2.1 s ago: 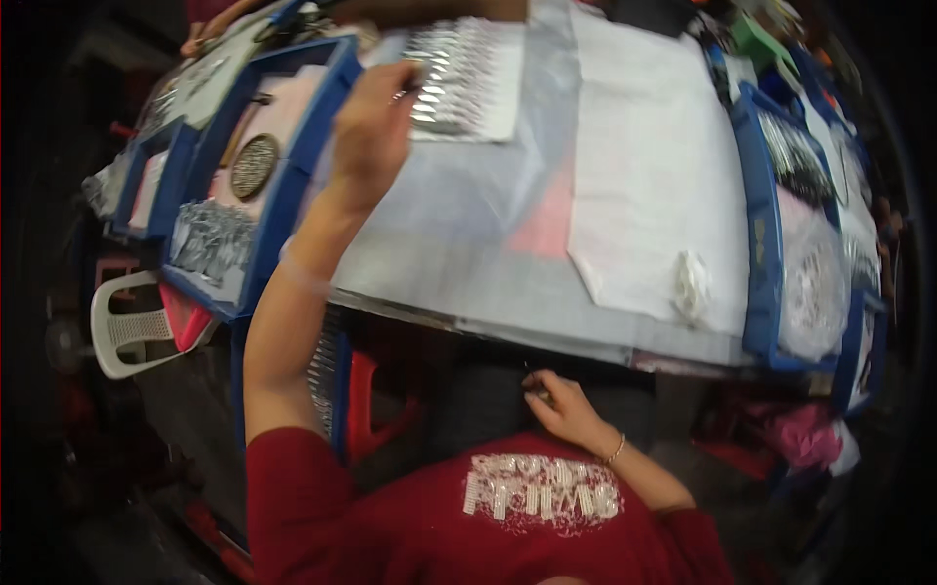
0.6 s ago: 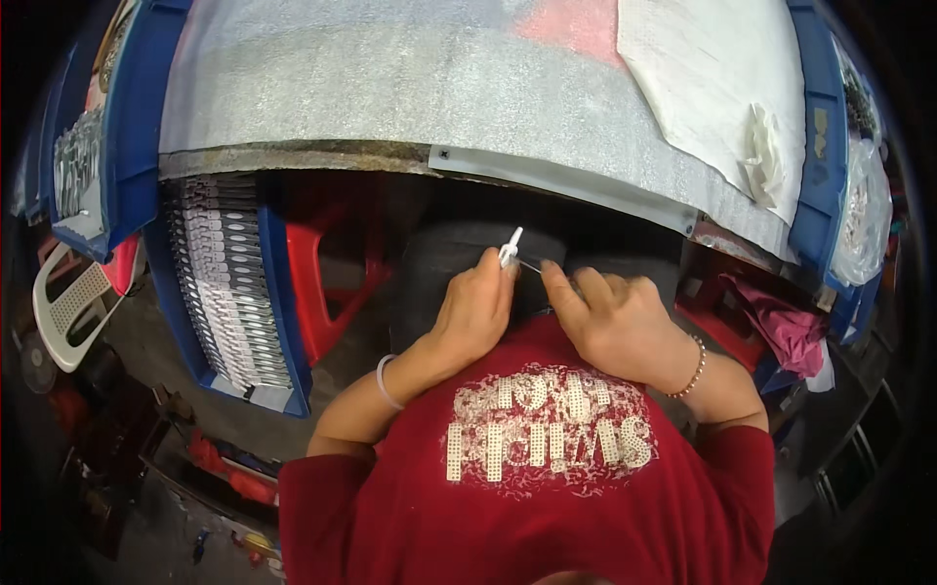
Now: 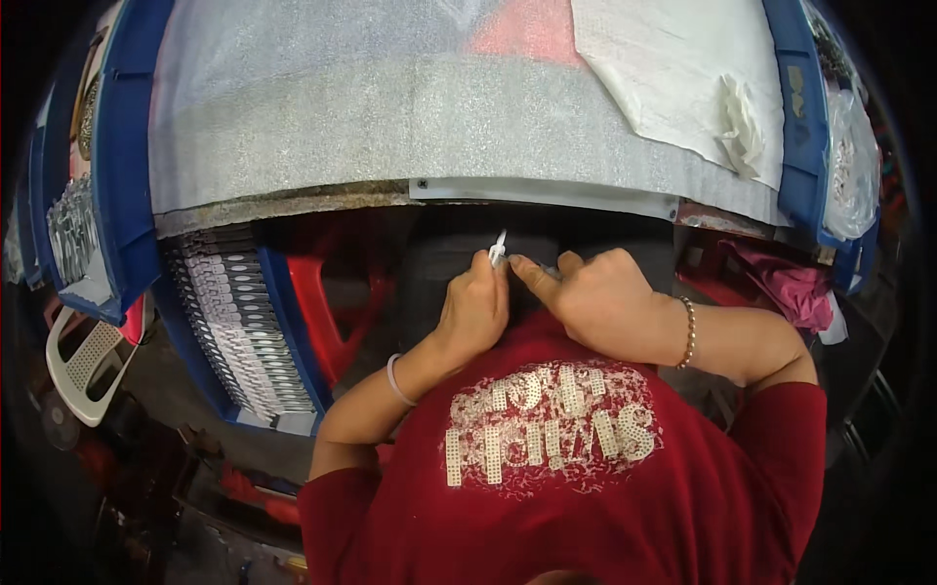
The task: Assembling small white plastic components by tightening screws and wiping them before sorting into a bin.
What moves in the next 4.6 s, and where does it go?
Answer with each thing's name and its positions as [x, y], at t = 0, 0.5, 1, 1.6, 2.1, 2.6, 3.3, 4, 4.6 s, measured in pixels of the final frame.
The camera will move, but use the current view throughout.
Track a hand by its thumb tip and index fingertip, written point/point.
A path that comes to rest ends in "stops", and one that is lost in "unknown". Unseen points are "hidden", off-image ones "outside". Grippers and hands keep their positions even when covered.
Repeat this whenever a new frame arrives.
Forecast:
right hand: [557, 297]/[524, 262] [568, 305]/[548, 273] [576, 302]/[550, 270] [555, 297]/[528, 259] [539, 281]/[523, 254] [569, 303]/[543, 274] [539, 292]/[521, 252] [539, 280]/[521, 253] [573, 302]/[551, 268]

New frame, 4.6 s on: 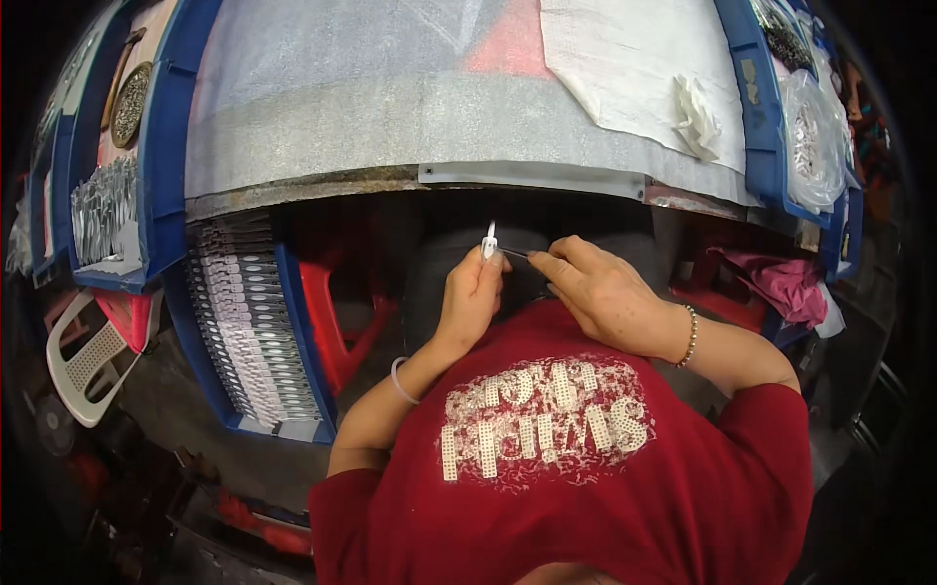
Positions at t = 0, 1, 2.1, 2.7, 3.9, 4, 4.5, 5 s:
metal drawing compass with white plastic head: [489, 253] [487, 253] [478, 254] [503, 270] [497, 279] [495, 268] [485, 272] [485, 278]
small screwdriver: [537, 259] [527, 250] [545, 242] stops
left hand: [497, 255]/[503, 273] [495, 255]/[493, 260] [487, 257]/[497, 270] [503, 281]/[503, 268] [492, 286]/[494, 277] [489, 276]/[492, 266] [474, 284]/[478, 268] [475, 288]/[476, 283]
right hand: [563, 288]/[541, 256] [540, 273]/[516, 247] [559, 268]/[543, 240] [488, 305]/[498, 321] [484, 315]/[499, 329] [478, 307]/[489, 321] [471, 309]/[477, 322] [470, 318]/[484, 331]

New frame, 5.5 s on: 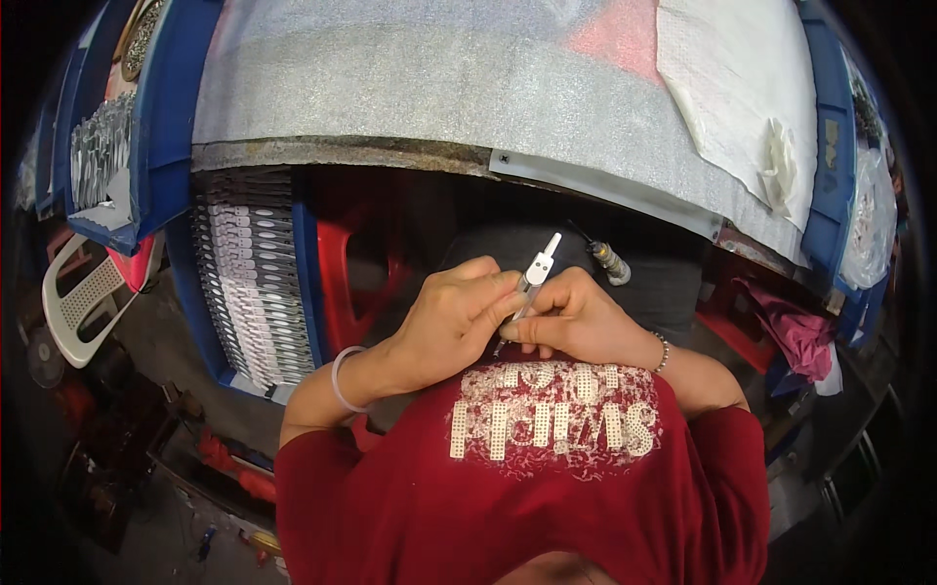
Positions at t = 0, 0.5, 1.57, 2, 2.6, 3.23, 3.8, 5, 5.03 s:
metal drawing compass with white plastic head: [527, 291] [515, 282] [528, 289] [513, 314] [526, 322] [504, 339] hidden hidden hidden
crumpled white tissue: [779, 168] [779, 168] [562, 228] [530, 312] [593, 236] [547, 342] [492, 294] hidden hidden
left hand: [515, 300]/[515, 295] [497, 290]/[532, 287] [513, 309]/[515, 268] [515, 320]/[514, 309] [525, 336]/[538, 354] [516, 362]/[523, 345] [482, 329]/[485, 310] [369, 372]/[320, 295] [361, 376]/[308, 301]
right hand: [508, 334]/[516, 342] [536, 320]/[535, 318] [583, 276]/[570, 259] [576, 311]/[561, 301] [622, 284]/[610, 263] [587, 364]/[577, 357] [561, 312]/[529, 299] [352, 376]/[337, 373] [345, 376]/[330, 373]

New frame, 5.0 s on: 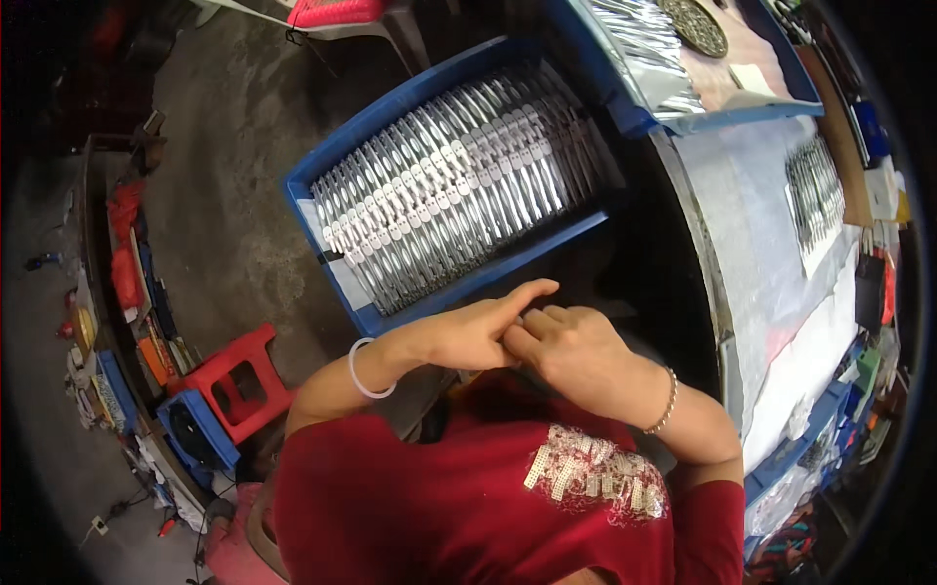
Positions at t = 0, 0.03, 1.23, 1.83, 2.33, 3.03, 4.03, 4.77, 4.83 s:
metal drawing compass with white plastic head: hidden hidden hidden hidden hidden [820, 200] [634, 390] [627, 383] [628, 382]
small screwdriver: [662, 405] [662, 405] [662, 405] [662, 405] [637, 397] [626, 391] [659, 423] [655, 408] [662, 414]
left hand: [518, 358]/[556, 276] [512, 355]/[547, 269] [493, 292]/[484, 263] [572, 363]/[582, 324] [781, 286]/[796, 281] [818, 183]/[824, 189] [635, 397]/[632, 407] [628, 389]/[618, 387] [627, 389]/[618, 386]
right hand: [537, 354]/[531, 342] [528, 348]/[521, 334] [339, 203]/[339, 185] [662, 410]/[681, 394] [636, 398]/[636, 403] [629, 392]/[618, 402] [656, 448]/[669, 425] [655, 423]/[663, 404] [661, 416]/[667, 401]

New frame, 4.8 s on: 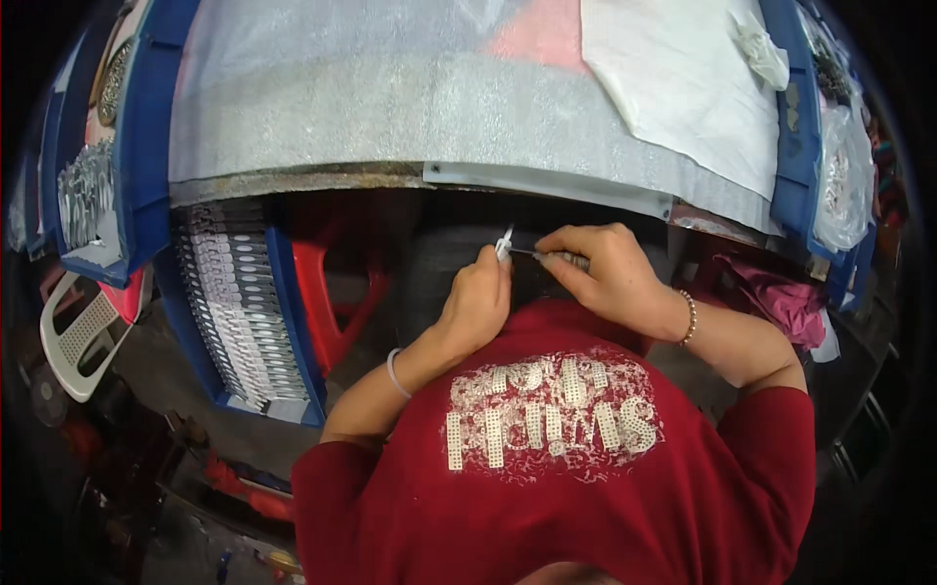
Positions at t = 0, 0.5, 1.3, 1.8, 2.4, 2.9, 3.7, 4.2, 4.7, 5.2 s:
right hand: [547, 266]/[539, 243] [550, 275]/[538, 248] [543, 273]/[533, 247] [570, 300]/[555, 267] [543, 268]/[537, 244] [537, 273]/[525, 240] [560, 290]/[547, 251] [570, 295]/[550, 264] [545, 270]/[532, 230] [557, 281]/[534, 251]

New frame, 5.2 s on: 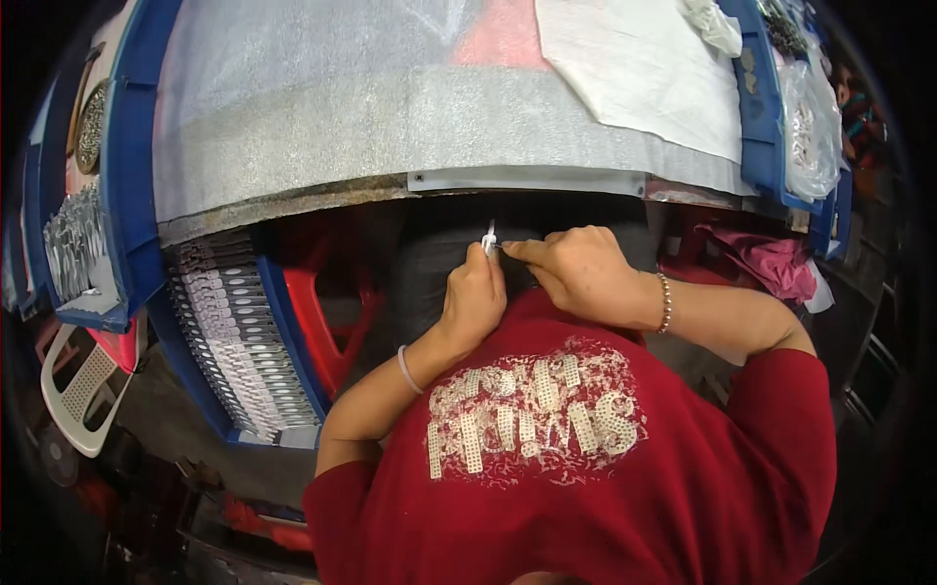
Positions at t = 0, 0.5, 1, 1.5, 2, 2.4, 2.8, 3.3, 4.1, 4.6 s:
metal drawing compass with white plastic head: [489, 249] [483, 248] [485, 249] [485, 248] [485, 247] [483, 247] [486, 254] [486, 271] [483, 261] [482, 280]
small screwdriver: [533, 253] [550, 283] [550, 268] [541, 263] [537, 251] [527, 250] [544, 268] stops
left hand: [497, 254]/[488, 260] [493, 252]/[499, 266] [493, 254]/[499, 266] [494, 250]/[487, 256] [492, 251]/[487, 256] [494, 249]/[489, 257] [492, 255]/[495, 263] [493, 279]/[496, 265] [477, 268]/[476, 255] [475, 285]/[478, 275]
right hand: [546, 272]/[519, 247] [562, 292]/[544, 257] [561, 284]/[540, 253] [534, 266]/[520, 239] [528, 260]/[510, 236] [544, 275]/[513, 247] [539, 276]/[519, 254] [490, 302]/[494, 308] [471, 297]/[488, 312] [474, 316]/[485, 328]

